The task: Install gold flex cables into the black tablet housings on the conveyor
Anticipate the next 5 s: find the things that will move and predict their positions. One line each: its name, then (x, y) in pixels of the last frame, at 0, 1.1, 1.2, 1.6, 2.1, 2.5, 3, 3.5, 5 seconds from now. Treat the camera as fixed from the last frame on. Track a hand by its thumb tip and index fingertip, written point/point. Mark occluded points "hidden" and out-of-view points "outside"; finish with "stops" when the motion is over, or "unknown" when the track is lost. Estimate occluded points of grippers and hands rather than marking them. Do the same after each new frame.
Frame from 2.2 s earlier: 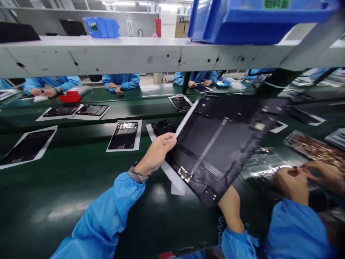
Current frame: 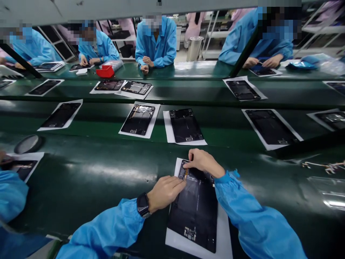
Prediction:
gold flex cable: (186, 175) (191, 171) (192, 171) (197, 173) (203, 173) (208, 172) (214, 179) (218, 179) (243, 186)
left hand: (182, 186)/(186, 183) (185, 190)/(190, 189) (187, 191)/(191, 189) (192, 191)/(194, 190) (198, 194)/(200, 191) (204, 193)/(205, 182) (207, 205)/(212, 192) (211, 213)/(213, 201) (232, 219)/(234, 206)
right hand: (185, 165)/(191, 161) (191, 165)/(194, 161) (192, 165)/(195, 161) (195, 164)/(199, 162) (200, 164)/(203, 162) (223, 175)/(216, 176) (229, 197)/(222, 193) (220, 196)/(212, 194) (243, 200)/(236, 199)

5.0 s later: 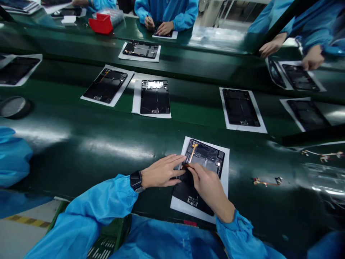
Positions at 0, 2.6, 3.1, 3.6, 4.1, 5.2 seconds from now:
black tablet housing: (155, 97) (133, 91) (134, 88) (188, 152) (212, 198) (206, 193)
gold flex cable: (192, 155) (157, 79) stops
gold flex cable: (268, 183) hidden (314, 191) (314, 194) outside (238, 179)
white protective sheet: (151, 99) (129, 92) (134, 89) (185, 157) (206, 203) (204, 194)
left hand: (180, 181)/(185, 172) (127, 113)/(133, 111) (125, 107)/(132, 108) (189, 184)/(196, 178) (216, 204)/(213, 196) (212, 184)/(217, 178)

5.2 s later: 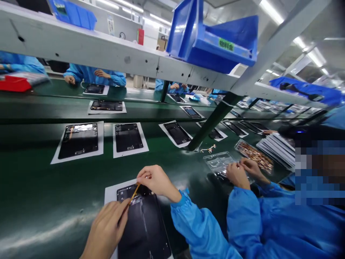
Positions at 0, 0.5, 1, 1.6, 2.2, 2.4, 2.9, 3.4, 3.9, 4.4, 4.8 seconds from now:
gold flex cable: (134, 194) (129, 199) (126, 202) (126, 202) (127, 203) (127, 204) (127, 202) (127, 206) stops
left hand: (128, 210)/(132, 201) (123, 217)/(128, 211) (120, 218)/(125, 212) (119, 222)/(125, 214) (125, 225)/(129, 218) (126, 225)/(130, 218) (131, 226)/(130, 216) (122, 230)/(127, 217) (118, 237)/(126, 221) (113, 242)/(121, 204) (112, 244)/(120, 207)
right hand: (138, 180)/(138, 181) (127, 188)/(127, 191) (124, 191)/(125, 189) (124, 192)/(124, 186) (127, 191)/(129, 184) (127, 191)/(130, 184) (139, 184)/(131, 188) (147, 198)/(150, 204) (137, 216)/(136, 215) (126, 225)/(121, 230) (123, 229)/(118, 229)

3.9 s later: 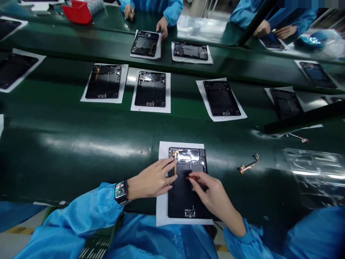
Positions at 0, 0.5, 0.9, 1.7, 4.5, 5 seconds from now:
black tablet housing: (150, 89) (150, 89) (150, 89) (150, 89) (100, 68) (180, 176)
gold flex cable: (176, 165) (175, 165) (174, 165) (174, 165) (127, 80) (127, 80)
white protective sheet: (151, 91) (151, 91) (151, 91) (151, 91) (110, 81) (180, 164)
left hand: (170, 186)/(177, 177) (166, 187)/(176, 163) (164, 187)/(174, 164) (165, 188)/(174, 165) (97, 86)/(99, 87) (189, 197)/(191, 187)
right hand: (191, 180)/(188, 177) (179, 181)/(173, 183) (175, 183)/(170, 180) (174, 184)/(170, 181) unknown

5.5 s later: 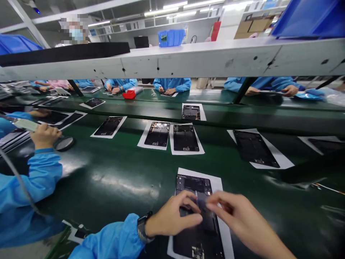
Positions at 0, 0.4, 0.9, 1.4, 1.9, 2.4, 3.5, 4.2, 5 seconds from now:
gold flex cable: (201, 204) (183, 185) (184, 183) (183, 189) (185, 190) (189, 191) (197, 197) (206, 201) (216, 201)
left hand: (196, 214)/(195, 196) (177, 193)/(175, 194) (180, 195)/(179, 194) (180, 202)/(182, 199) (182, 202)/(184, 200) (188, 206)/(190, 204) (206, 216)/(204, 211) (209, 223)/(212, 214) (218, 226)/(221, 198)
right hand: (208, 206)/(208, 211) (181, 176)/(184, 179) unknown

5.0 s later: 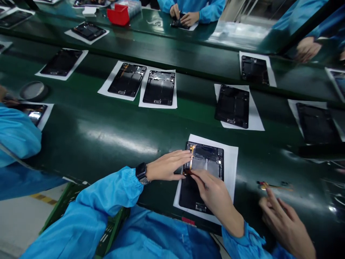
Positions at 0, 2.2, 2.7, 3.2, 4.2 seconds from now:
black tablet housing: (160, 88) (153, 82) (145, 81) (173, 87) (210, 194)
gold flex cable: (191, 159) (155, 83) stops
gold flex cable: (275, 186) (306, 192) (306, 193) (311, 201) (210, 165)
white protective sheet: (158, 89) (153, 84) (143, 83) (178, 96) (211, 193)
left hand: (186, 178)/(195, 160) (172, 75)/(169, 76) (143, 102)/(146, 103) (163, 123)/(166, 121) (195, 177)/(202, 165)
right hand: (196, 176)/(190, 172) (277, 194)/(273, 191) (272, 189)/(266, 186) (301, 200)/(291, 195) (210, 153)/(207, 155)

